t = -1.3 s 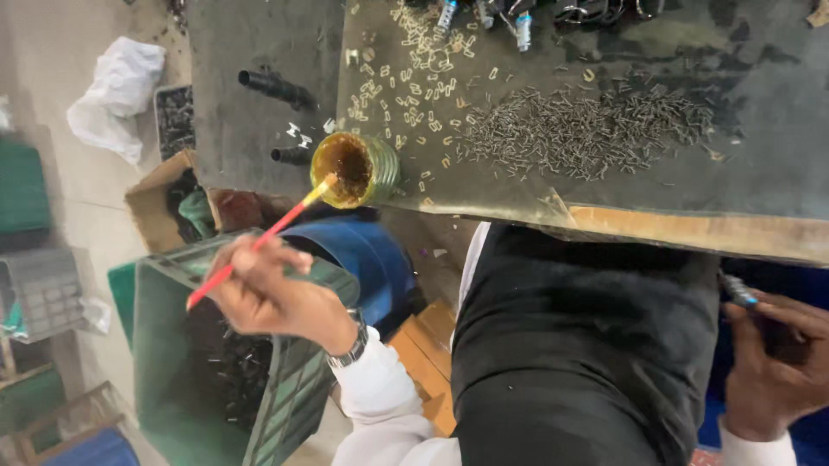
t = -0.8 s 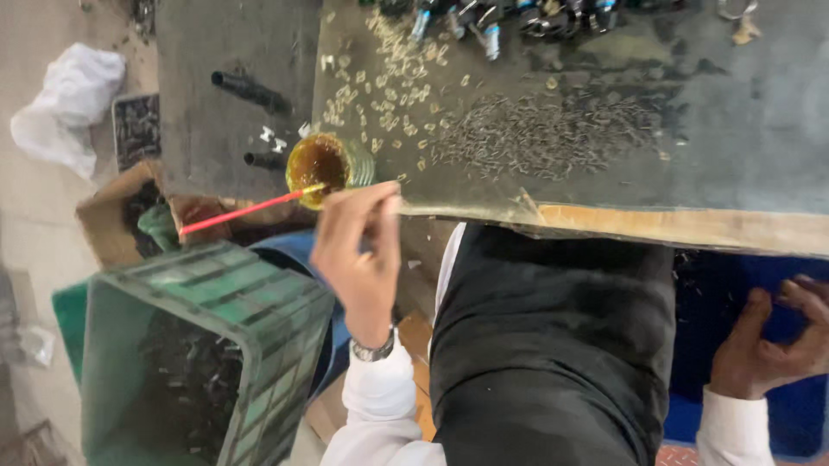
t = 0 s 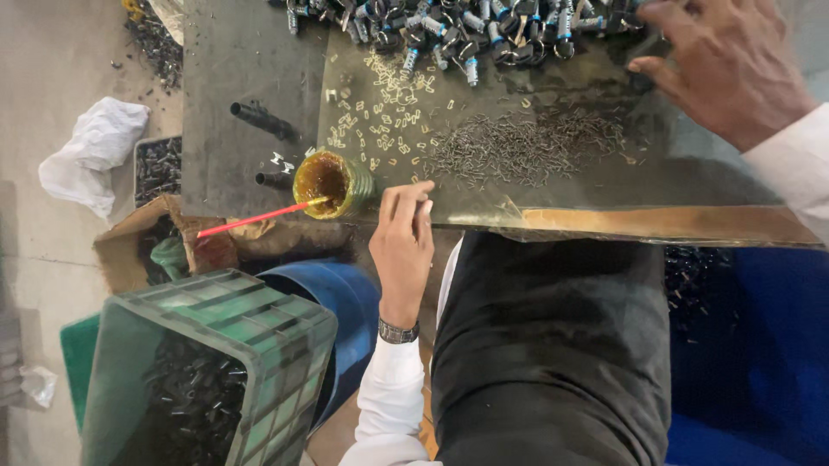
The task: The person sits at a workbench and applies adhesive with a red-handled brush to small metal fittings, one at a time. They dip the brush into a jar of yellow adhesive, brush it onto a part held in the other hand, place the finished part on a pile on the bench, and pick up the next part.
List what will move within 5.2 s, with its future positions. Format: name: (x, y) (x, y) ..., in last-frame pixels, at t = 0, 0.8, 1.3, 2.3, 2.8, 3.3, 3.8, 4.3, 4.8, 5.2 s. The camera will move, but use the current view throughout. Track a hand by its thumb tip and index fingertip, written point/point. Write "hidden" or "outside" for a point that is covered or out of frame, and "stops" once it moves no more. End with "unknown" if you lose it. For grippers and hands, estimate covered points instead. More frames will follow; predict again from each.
red-handled brush: (262, 216) (262, 216) (262, 216) (262, 216) (262, 216) (262, 216) (262, 216) (262, 216) (260, 215) (252, 197)
metal lock cylinder with blue band and black key: hidden (619, 39) outside (567, 234) (560, 246) (549, 246) (549, 249) (542, 260) (534, 256) (521, 268)
left hand: (428, 201)/(430, 182) (444, 233)/(443, 212) (445, 223)/(441, 216) (521, 247)/(517, 240) (538, 250)/(531, 236) (539, 247)/(530, 236) (537, 248)/(528, 238) (467, 253)/(454, 236) (276, 219)/(250, 201) (258, 198)/(259, 192)
right hand: (640, 68)/(660, 24) (629, 54)/(657, 25) outside (576, 240)/(569, 232) (572, 257)/(575, 243) (557, 262)/(555, 249) (553, 267)/(556, 250) (553, 268)/(549, 261) (545, 264)/(541, 258) (530, 275)/(525, 270)

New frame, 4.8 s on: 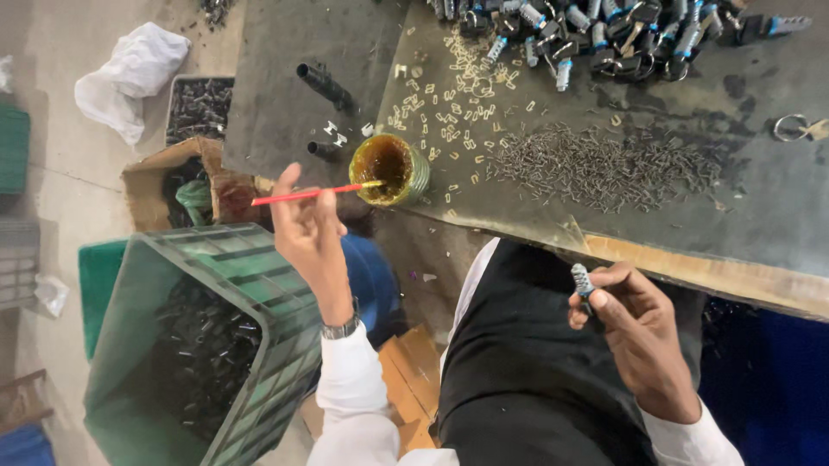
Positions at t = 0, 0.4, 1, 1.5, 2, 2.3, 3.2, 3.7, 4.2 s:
red-handled brush: (315, 193) (313, 175) (302, 199) (329, 231) (473, 255) (484, 256) (486, 258) (413, 242) (334, 172)
metal lock cylinder with blue band and black key: (584, 283) (567, 293) (560, 289) (557, 288) (562, 288) (565, 288) (574, 291) (584, 304) hidden
left hand: (325, 196)/(301, 173) (313, 173)/(315, 166) (302, 193)/(304, 189) (314, 224)/(325, 223) (450, 246)/(454, 245) (465, 249)/(467, 247) (471, 251)/(472, 250) (392, 239)/(400, 237) (392, 239)/(382, 229)
right hand: (596, 295)/(592, 287) (577, 302)/(572, 296) (573, 297)/(567, 291) (571, 296)/(565, 288) (578, 296)/(570, 289) (581, 296)/(574, 288) (587, 300)/(582, 296) (599, 322)/(591, 312) (745, 358)/(765, 339)

